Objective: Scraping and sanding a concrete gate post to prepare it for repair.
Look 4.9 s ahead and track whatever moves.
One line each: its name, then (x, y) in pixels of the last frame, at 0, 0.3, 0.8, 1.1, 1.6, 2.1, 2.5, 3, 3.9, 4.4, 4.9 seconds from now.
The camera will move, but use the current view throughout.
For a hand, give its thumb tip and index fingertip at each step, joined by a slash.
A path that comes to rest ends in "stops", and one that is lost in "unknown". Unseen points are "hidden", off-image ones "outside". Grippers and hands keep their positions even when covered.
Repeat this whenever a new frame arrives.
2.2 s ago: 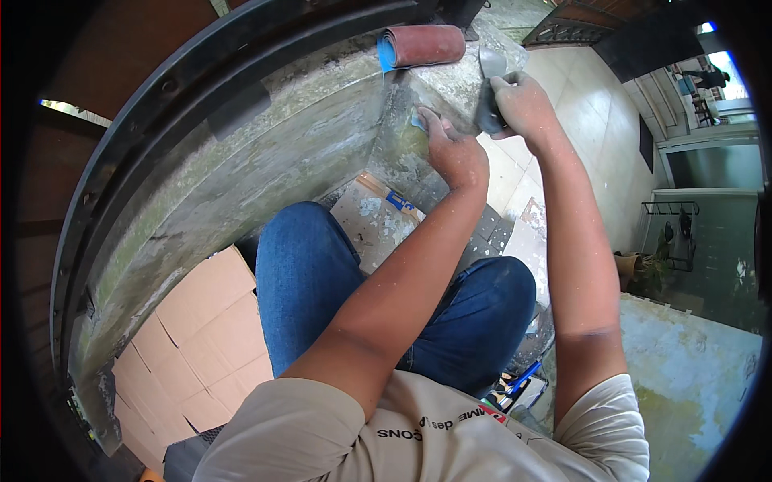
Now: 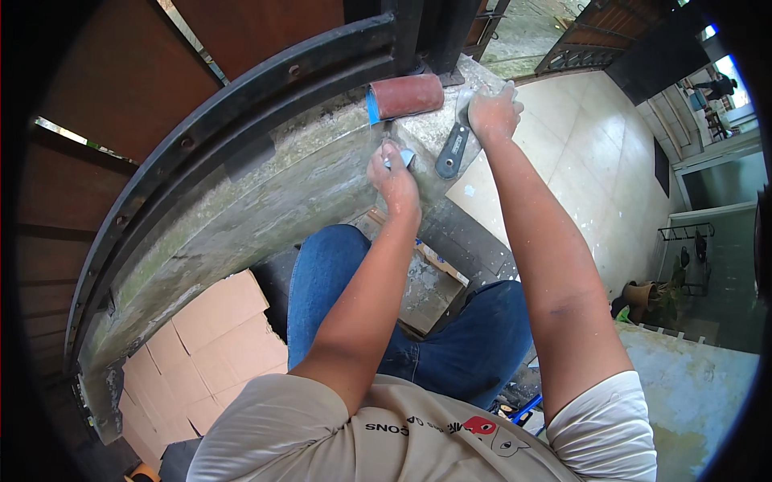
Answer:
small worn sandpaper piece: (402, 158) (402, 148) (404, 144) (401, 139) (388, 137) hidden hidden hidden hidden hidden hidden
left hand: (387, 145)/(392, 148) (381, 140)/(387, 152) (380, 142)/(390, 154) (383, 142)/(392, 155) (402, 161)/(397, 160) (384, 134)/(378, 131) (388, 156)/(382, 152) (429, 171)/(425, 165) (395, 152)/(392, 152) (387, 170)/(380, 169) (405, 176)/(398, 172)
right hand: (483, 90)/(512, 91) (482, 89)/(512, 87) (484, 89)/(515, 88) (487, 88)/(518, 87) (483, 88)/(512, 88) (465, 82)/(497, 79) (465, 79)/(496, 78) (504, 106)/(535, 108) (474, 88)/(506, 89) (466, 80)/(499, 78) (483, 88)/(515, 83)

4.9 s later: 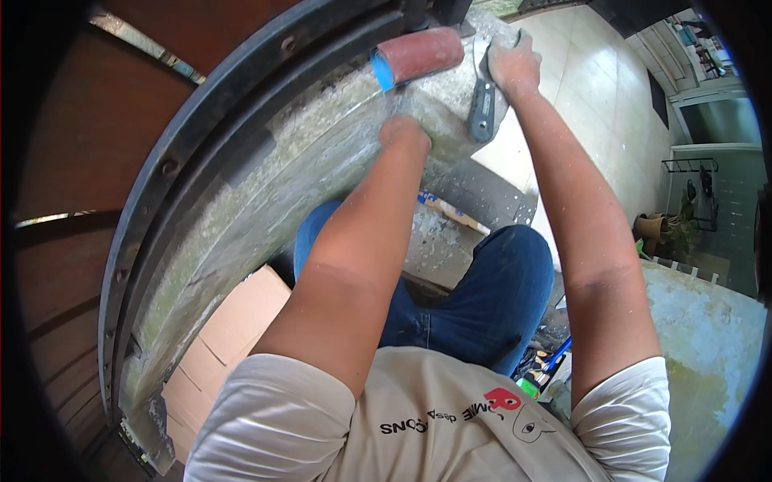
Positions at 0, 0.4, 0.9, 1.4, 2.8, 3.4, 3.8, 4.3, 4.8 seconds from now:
red and blue sandpaper roll: (417, 55) (417, 55) (417, 55) (417, 55) (417, 55) (417, 55) (430, 60) (430, 53) (505, 287)
small worn sandpaper piece: hidden hidden hidden hidden (420, 144) (395, 165) (467, 106) (464, 44) (481, 48)
left hand: (412, 136)/(404, 132) (417, 151)/(406, 140) (416, 154)/(408, 149) (418, 167)/(411, 161) (395, 136)/(408, 146) (374, 160)/(377, 166) (436, 87)/(411, 76) (422, 76)/(416, 51) (463, 282)/(449, 201)
right hand: (489, 37)/(521, 29) (492, 37)/(523, 32) (497, 37)/(527, 31) (488, 36)/(518, 24) (491, 35)/(522, 31) (499, 39)/(525, 34) (483, 95)/(497, 75) (469, 70)/(486, 43) (521, 298)/(524, 210)

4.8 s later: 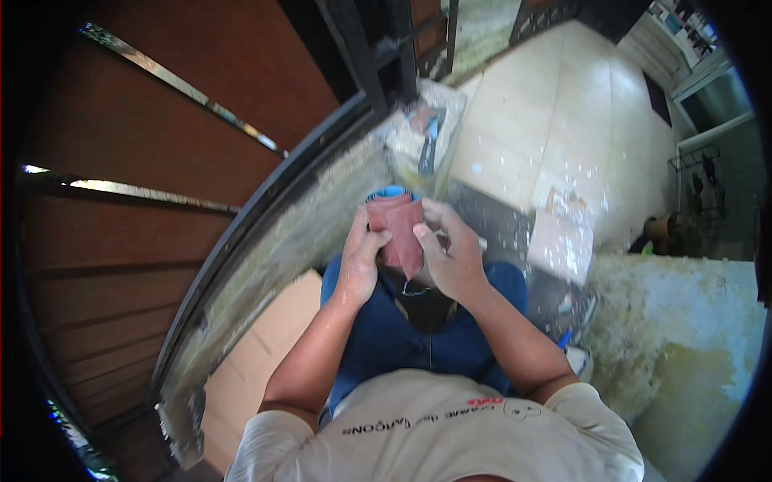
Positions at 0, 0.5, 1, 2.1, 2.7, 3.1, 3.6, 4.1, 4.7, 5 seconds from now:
red and blue sandpaper roll: (396, 227) (310, 399) (265, 465) outside (439, 448) (441, 388) (399, 391) (400, 399) (329, 402) (329, 357)
left hand: (388, 231)/(386, 204) (250, 379)/(306, 335) outside/(295, 452) outside/(382, 458) (473, 418)/(438, 403) (442, 372)/(430, 355) (404, 361)/(392, 347) (390, 390)/(369, 368) (353, 366)/(351, 343) (334, 325)/(330, 321)
right hand: (412, 236)/(419, 204) (377, 417)/(376, 382) (385, 480)/(360, 453) (473, 481)/(508, 467) (494, 368)/(506, 365) (453, 335)/(464, 341) (408, 324)/(422, 332) (454, 341)/(467, 327) (332, 336)/(364, 326) (347, 276)/(374, 298)

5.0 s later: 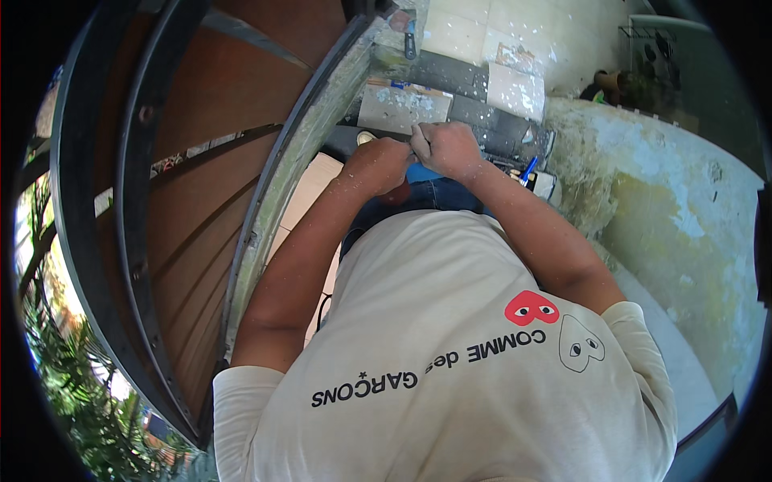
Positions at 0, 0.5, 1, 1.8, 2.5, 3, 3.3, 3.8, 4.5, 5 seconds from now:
red and blue sandpaper roll: (405, 184) (407, 177) (396, 179) (392, 190) (420, 200) (433, 196) (442, 194) (468, 175) (469, 180) (467, 184)
left hand: (408, 162)/(400, 163) (392, 163)/(390, 163) (408, 154)/(400, 152) (417, 163)/(408, 163) (423, 181)/(419, 179) (429, 188)/(430, 181) (442, 184)/(441, 178) (468, 157)/(455, 154) (473, 152)/(466, 149) (474, 152)/(467, 150)
right hand: (413, 132)/(425, 141) (410, 136)/(418, 154) (415, 146)/(425, 144) (421, 153)/(425, 158) (432, 167)/(439, 180) (443, 170)/(448, 181) (450, 171)/(450, 174) (488, 149)/(489, 142) stops

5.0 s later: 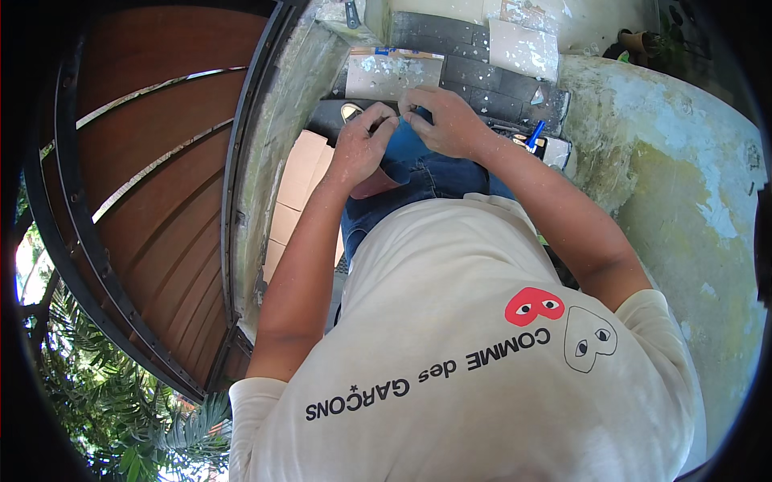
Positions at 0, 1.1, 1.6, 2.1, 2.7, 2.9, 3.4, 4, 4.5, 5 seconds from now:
red and blue sandpaper roll: (390, 160) (389, 133) (390, 126) (391, 134) (320, 117) (305, 130) (315, 167) (333, 169) (331, 165) (339, 159)
left hand: (395, 122)/(391, 121) (364, 95)/(372, 100) (365, 122)/(367, 132) (365, 136)/(333, 120) (257, 82)/(277, 87) (264, 96)/(280, 97) (319, 156)/(327, 128) (338, 146)/(339, 138) (329, 139)/(328, 129) (341, 135)/(329, 119)
right hand: (413, 117)/(412, 110) (442, 107)/(436, 119) (455, 94)/(442, 96) (431, 97)/(436, 84) (399, 224)/(419, 205) (367, 132)/(408, 97) (326, 145)/(345, 146) (340, 127)/(344, 137) (338, 135)/(339, 119) (351, 129)/(356, 121)

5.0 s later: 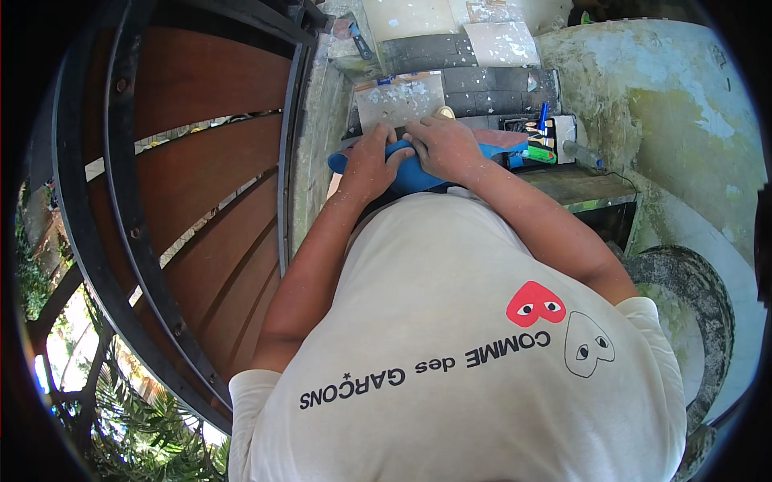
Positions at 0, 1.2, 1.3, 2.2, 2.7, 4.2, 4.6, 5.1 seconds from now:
red and blue sandpaper roll: (410, 170) (465, 147) (465, 147) (473, 152) (473, 156) (479, 163) (464, 164) (461, 176)
left hand: (408, 147)/(391, 136) (453, 118)/(447, 119) (439, 110)/(447, 113) (474, 133)/(463, 120) (464, 130)/(456, 125) (456, 133)/(453, 135) (442, 124)/(447, 120) (447, 135)/(453, 144)
right hand: (415, 140)/(417, 133) (466, 116)/(465, 119) (468, 115)/(467, 118) (470, 118)/(471, 117) (465, 118)/(469, 118) (462, 139)/(463, 136) (465, 134)/(462, 132) (465, 153)/(462, 145)

